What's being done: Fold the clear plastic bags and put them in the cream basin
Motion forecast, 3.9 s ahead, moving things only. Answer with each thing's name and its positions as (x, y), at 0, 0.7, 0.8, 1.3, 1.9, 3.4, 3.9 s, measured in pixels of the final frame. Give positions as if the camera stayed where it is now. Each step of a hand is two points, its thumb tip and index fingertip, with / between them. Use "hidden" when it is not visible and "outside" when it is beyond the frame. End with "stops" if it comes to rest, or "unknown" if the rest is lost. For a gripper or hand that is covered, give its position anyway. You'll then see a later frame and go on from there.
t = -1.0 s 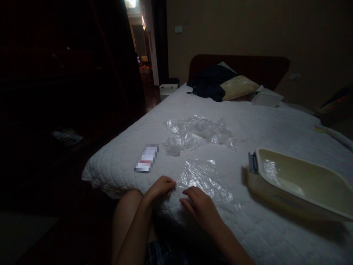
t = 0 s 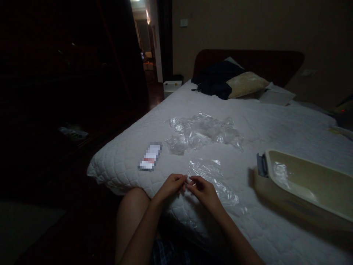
clear plastic bag: (212, 185) (202, 191) (202, 191) (202, 190) (204, 189) (214, 190) (220, 190)
left hand: (187, 175)/(189, 186) (189, 177)/(189, 175) (191, 180)/(194, 177) (194, 186)/(195, 186) (194, 186)/(195, 188) (252, 209)/(251, 209) (225, 187)/(223, 182)
right hand: (188, 186)/(188, 180) (204, 175)/(203, 176) (206, 176)/(205, 176) (206, 178)/(205, 178) (217, 176)/(215, 176) (267, 196)/(265, 193) (259, 193)/(250, 189)

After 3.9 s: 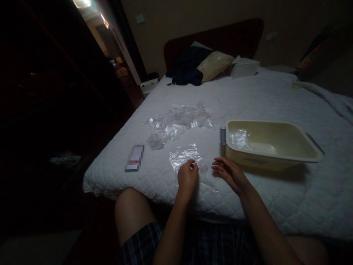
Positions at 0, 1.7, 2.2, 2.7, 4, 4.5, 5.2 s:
left hand: (195, 164)/(196, 161) (162, 160)/(165, 161) (170, 157)/(171, 159) (171, 155)/(172, 155) stops
right hand: (222, 160)/(217, 159) (213, 155)/(210, 153) (197, 151)/(198, 154) (196, 150)/(195, 149) (196, 150)/(196, 149) (198, 150)/(197, 149) (189, 148)/(189, 149)

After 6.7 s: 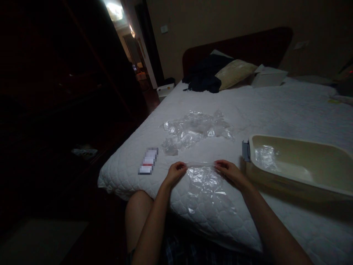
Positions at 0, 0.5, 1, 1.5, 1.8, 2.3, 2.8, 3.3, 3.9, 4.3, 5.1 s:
left hand: (188, 169)/(186, 166) (188, 170)/(186, 165) (187, 170)/(187, 170) (187, 171)/(188, 169) (184, 174)/(186, 170) (181, 170)/(190, 171) (179, 169)/(188, 170) (179, 173)/(181, 174) (192, 175)/(189, 174) (193, 175)/(189, 171) (191, 185)/(196, 179)
right hand: (216, 167)/(215, 164) (217, 167)/(217, 166) (218, 168)/(217, 167) (222, 169)/(220, 169) (225, 169)/(220, 169) (218, 162)/(215, 161) (216, 166)/(216, 167) (227, 169)/(228, 172) (222, 175)/(221, 173) (222, 174)/(224, 173) (224, 178)/(223, 172)

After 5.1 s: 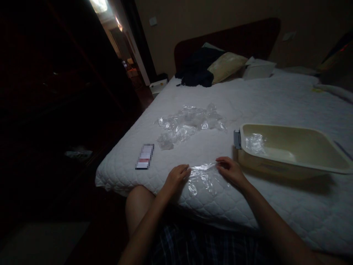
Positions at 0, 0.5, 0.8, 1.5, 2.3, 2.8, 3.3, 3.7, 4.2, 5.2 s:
left hand: (187, 176)/(191, 170) (190, 178)/(195, 174) (188, 178)/(195, 173) (184, 172)/(185, 167) (192, 177)/(189, 174) (189, 174)/(188, 171) (186, 172)/(188, 170) (185, 174)/(189, 172) (186, 176)/(190, 174) (194, 190)/(197, 178)
right hand: (218, 166)/(217, 161) (196, 170)/(193, 168) (207, 162)/(206, 162) (221, 164)/(219, 163) (218, 167)/(219, 166) (217, 172)/(217, 169) (219, 171)/(218, 169) (223, 170)/(218, 171) (217, 173)/(215, 173) (215, 168)/(212, 168)

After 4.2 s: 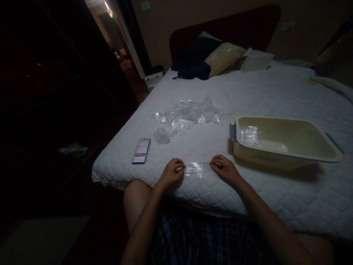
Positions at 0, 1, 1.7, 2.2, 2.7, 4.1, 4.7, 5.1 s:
clear plastic bag: (196, 169) (197, 171) (198, 169) (206, 169) (193, 164) (189, 163) (189, 156) (190, 154)
left hand: (182, 169)/(187, 167) (191, 182)/(193, 170) (185, 168)/(187, 166) (197, 167)/(198, 166) (194, 159)/(191, 159) (185, 167)/(189, 164) (187, 157)/(186, 162) (188, 157)/(185, 160)
right hand: (212, 165)/(210, 165) (211, 160)/(208, 160) (225, 162)/(219, 159) (228, 163)/(223, 160) (221, 160)/(218, 159) (195, 171)/(191, 164) (195, 159)/(195, 157) (194, 155)/(197, 154)

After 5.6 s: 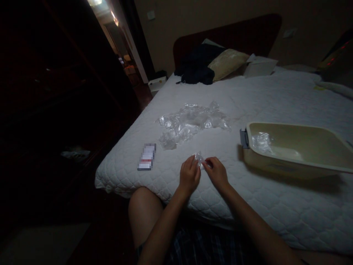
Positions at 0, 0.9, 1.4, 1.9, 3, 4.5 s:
clear plastic bag: (200, 160) (199, 160) (200, 161) (201, 168) (203, 173) (261, 140)
right hand: (204, 162)/(205, 162) (205, 167)/(201, 161) (208, 166)/(213, 156) (210, 169)/(208, 161) (207, 166)/(206, 167) (263, 135)/(267, 135)

